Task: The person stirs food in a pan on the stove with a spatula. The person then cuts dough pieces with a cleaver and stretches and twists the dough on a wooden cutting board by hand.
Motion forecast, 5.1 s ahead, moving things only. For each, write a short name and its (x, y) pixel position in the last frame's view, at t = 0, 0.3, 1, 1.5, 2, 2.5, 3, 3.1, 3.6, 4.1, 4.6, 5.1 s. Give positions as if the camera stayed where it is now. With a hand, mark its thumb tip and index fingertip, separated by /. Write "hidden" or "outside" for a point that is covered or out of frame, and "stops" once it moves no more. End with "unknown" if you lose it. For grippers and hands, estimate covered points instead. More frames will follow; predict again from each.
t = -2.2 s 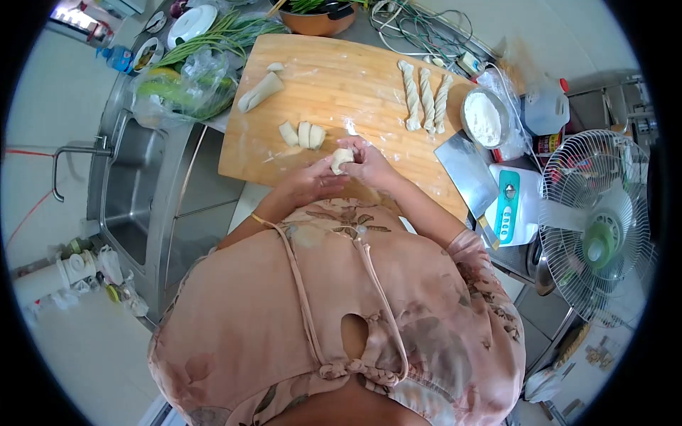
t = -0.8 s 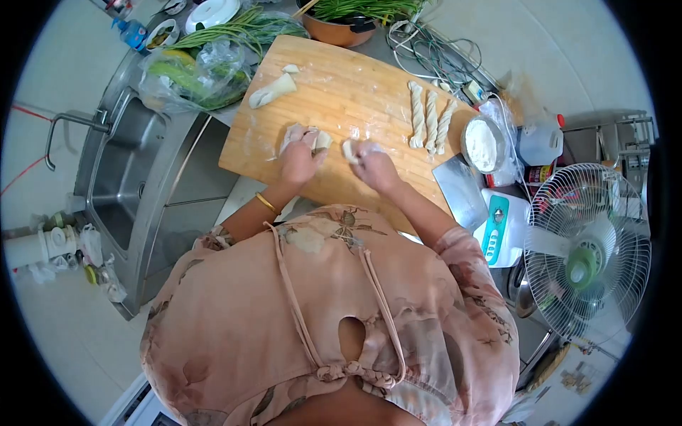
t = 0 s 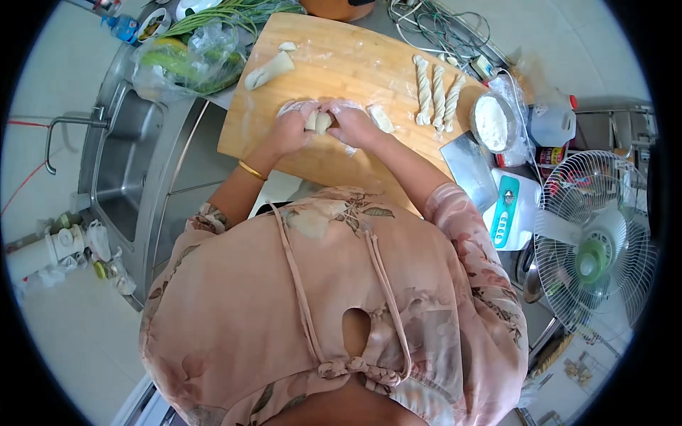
dough piece: (324, 122) (333, 123) (361, 139) (366, 140) (355, 141) (355, 141) (356, 142) (356, 141) (351, 166) (352, 145) (355, 137) (362, 138)
dough piece: (311, 120) (315, 119) (308, 100) stops
left hand: (315, 131)/(318, 106) (310, 127)/(315, 110) (316, 162)/(333, 145) (227, 195)/(229, 180) (292, 171)/(298, 150) (265, 188)/(267, 161) (276, 186)/(280, 165) (253, 194)/(254, 176) (326, 162)/(327, 143) (351, 138)/(351, 132) (353, 132)/(350, 119) (361, 122)/(365, 114)
right hand: (330, 129)/(324, 114) (339, 128)/(341, 115) (364, 150)/(364, 133) (369, 150)/(369, 134) (363, 151)/(361, 134) (362, 150)/(361, 133) (362, 151)/(362, 133) (362, 150)/(363, 133) (355, 165)/(351, 143) (360, 152)/(363, 141) (366, 143)/(370, 135) (373, 143)/(384, 131)

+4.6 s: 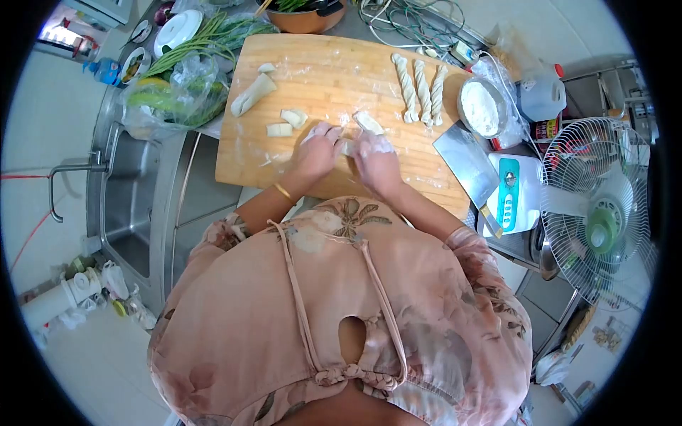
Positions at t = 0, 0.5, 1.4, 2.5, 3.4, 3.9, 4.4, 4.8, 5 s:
dough piece: (369, 122) (369, 122) (369, 122) (368, 137) (372, 131) (391, 142) (377, 133) (392, 119) (389, 117)
dough piece: (345, 147) (352, 146) (365, 142) (370, 141) hidden hidden hidden hidden hidden
left hand: (342, 143)/(337, 131) (349, 131)/(351, 122) (362, 148)/(365, 141) (369, 144)/(370, 132) (352, 109)/(356, 109) (384, 161)/(395, 147) (356, 109)/(365, 108) (381, 92)/(389, 87) (375, 99)/(382, 86)
right hand: (357, 151)/(359, 143) (363, 151)/(372, 137) (363, 149)/(364, 152) (369, 148)/(372, 136) (397, 179)/(392, 162) (407, 147)/(409, 137) (420, 181)/(416, 178) (417, 173)/(410, 163) (422, 168)/(415, 148)

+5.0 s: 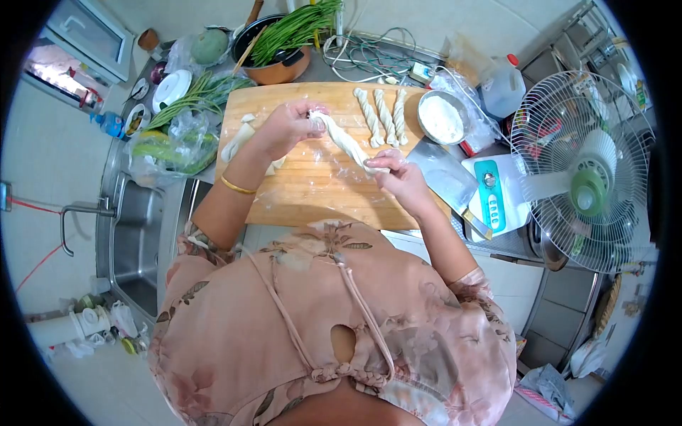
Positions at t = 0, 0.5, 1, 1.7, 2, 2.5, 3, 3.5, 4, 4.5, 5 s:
dough piece: (344, 141) (349, 152) (349, 143) (347, 122) (350, 110) (354, 125) (344, 112) stops
dough piece: (270, 155) (270, 155) (270, 155) (270, 155) (270, 155) (270, 155) (270, 155) (270, 155) (315, 156) (339, 163) (339, 163)
left hand: (321, 126)/(328, 114) (325, 129)/(329, 123) (323, 130)/(328, 131) (338, 96)/(336, 98) (342, 84)/(338, 85) (358, 104)/(348, 87) (309, 130)/(301, 117) (272, 180)/(263, 168) (274, 181)/(269, 168) (301, 173)/(299, 155) (280, 181)/(277, 167)
right hand: (378, 178)/(368, 161) (375, 174)/(375, 166) (385, 171)/(379, 155) (361, 167)/(361, 162) (352, 146)/(350, 138) (352, 160)/(351, 146) (374, 173)/(376, 163) (309, 172)/(307, 163) (316, 164)/(320, 154) (429, 115)/(429, 112) (337, 142)/(337, 131)

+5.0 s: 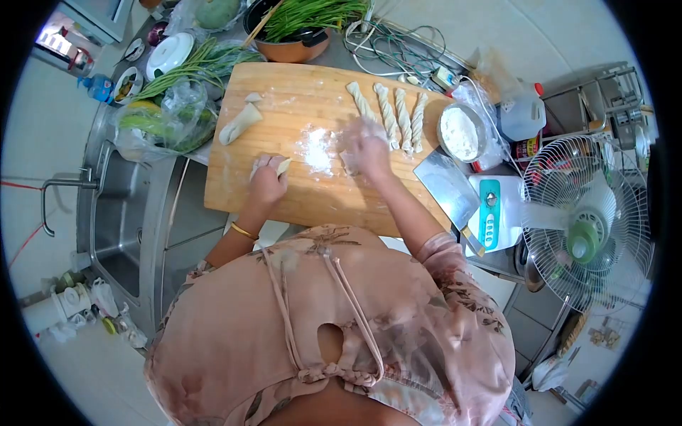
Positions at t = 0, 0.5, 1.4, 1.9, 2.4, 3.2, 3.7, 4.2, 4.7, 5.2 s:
dough piece: (361, 103) (360, 100) (372, 98) (378, 102) (373, 94) (371, 109) stops
dough piece: (282, 166) hidden hidden hidden (287, 170) (287, 170) (280, 172) (322, 170) (325, 166) (321, 159)
dough piece: (347, 163) (347, 163) (347, 163) (347, 163) (347, 163) (347, 163) (350, 163) (352, 163) (348, 170) (346, 138)
left hand: (284, 175)/(283, 159) (348, 117)/(345, 111) (371, 88)/(366, 85) (372, 87)/(374, 92) (372, 86)/(368, 84) (371, 97)/(370, 82) (284, 165)/(278, 155) (321, 166)/(322, 159) (324, 172)/(321, 160) (319, 166)/(319, 153)
right hand: (353, 143)/(354, 130) (367, 127)/(376, 116) (376, 112)/(374, 105) (381, 118)/(387, 108) (387, 117)/(384, 100) (372, 157)/(371, 140) (339, 164)/(342, 149) (342, 169)/(352, 155) (345, 174)/(350, 165) (340, 146)/(345, 135)

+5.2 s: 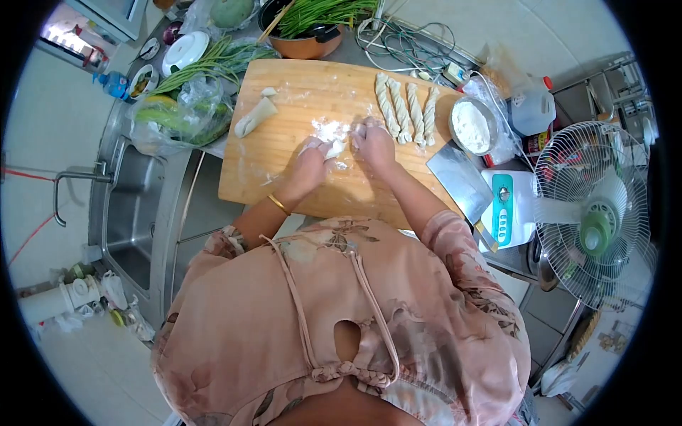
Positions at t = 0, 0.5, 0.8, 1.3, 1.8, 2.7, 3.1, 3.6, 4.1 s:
dough piece: (335, 149) (330, 151) (326, 154) (329, 165) (326, 167) (341, 165) (348, 167) (347, 167) (353, 156)
dough piece: (359, 131) (368, 141) (365, 163) (348, 171) (328, 168) hidden hidden hidden hidden
left hand: (333, 157)/(333, 145) (328, 158)/(328, 148) (321, 156)/(319, 148) (324, 166)/(323, 157) (317, 173)/(315, 168) (337, 173)/(335, 153) (331, 172)/(334, 165) (325, 166)/(342, 157) (328, 150)/(335, 155)
right hand: (354, 138)/(359, 127) (364, 149)/(360, 136) (371, 170)/(368, 158) (351, 174)/(352, 164) (332, 169)/(335, 161) (346, 173)/(342, 162) (362, 168)/(358, 161) (367, 161)/(347, 166) (385, 171)/(383, 154)

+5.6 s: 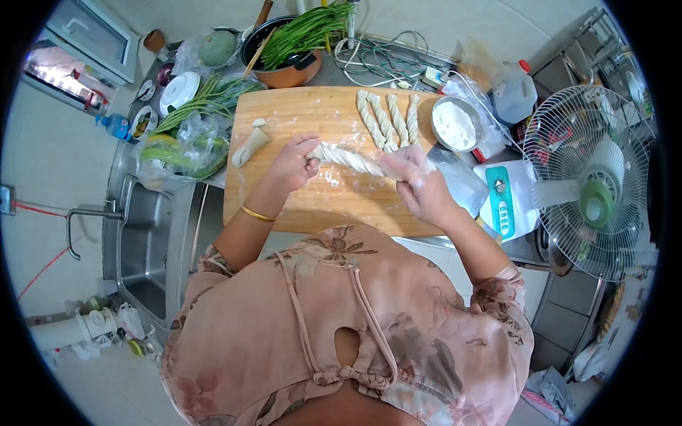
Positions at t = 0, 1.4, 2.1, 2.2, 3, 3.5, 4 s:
dough piece: (346, 159) (356, 119) stops
thick dough log: (250, 147) (250, 147) (250, 147) (250, 147) (315, 183) (331, 183) (327, 187)
steel cleaver: (464, 184) (464, 184) (464, 184) (464, 184) (455, 181) (355, 174) (328, 181)
left hand: (314, 141)/(320, 139) (351, 87)/(346, 84) (324, 117)/(310, 98) (284, 129)/(268, 117) (318, 194)/(308, 176) (330, 194)/(323, 181) (329, 196)/(324, 185)
right hand: (402, 183)/(388, 173) (358, 160)/(357, 155) (369, 172)/(371, 149) (406, 180)/(410, 158) (473, 223)/(477, 198) (396, 215)/(396, 207) (375, 219)/(374, 211)

